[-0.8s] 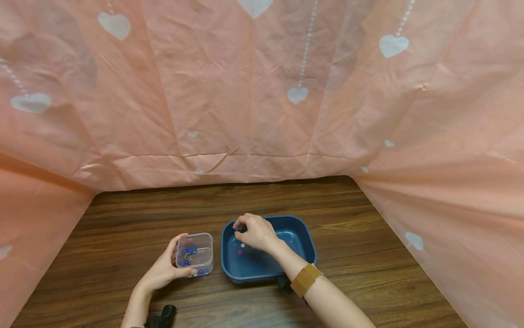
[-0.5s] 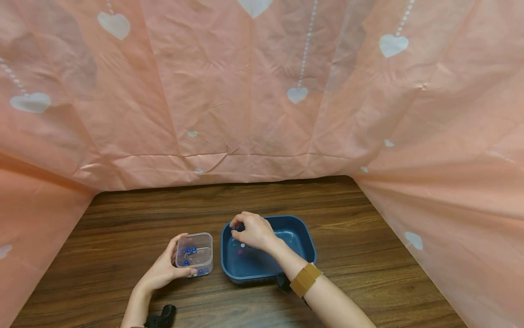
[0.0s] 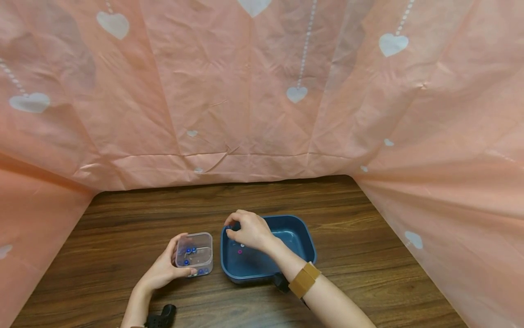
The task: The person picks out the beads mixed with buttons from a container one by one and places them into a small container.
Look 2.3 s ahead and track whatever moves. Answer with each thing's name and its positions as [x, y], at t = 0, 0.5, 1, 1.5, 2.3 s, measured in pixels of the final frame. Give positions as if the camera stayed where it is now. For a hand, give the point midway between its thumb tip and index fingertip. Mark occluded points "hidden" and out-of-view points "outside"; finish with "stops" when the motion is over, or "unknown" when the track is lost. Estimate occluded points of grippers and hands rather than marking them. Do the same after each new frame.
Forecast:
small blue bead: [227, 228] [222, 227] [217, 226] [210, 227] [201, 232]
right hand: [230, 230] [225, 229] [220, 228] [212, 231] [204, 235]

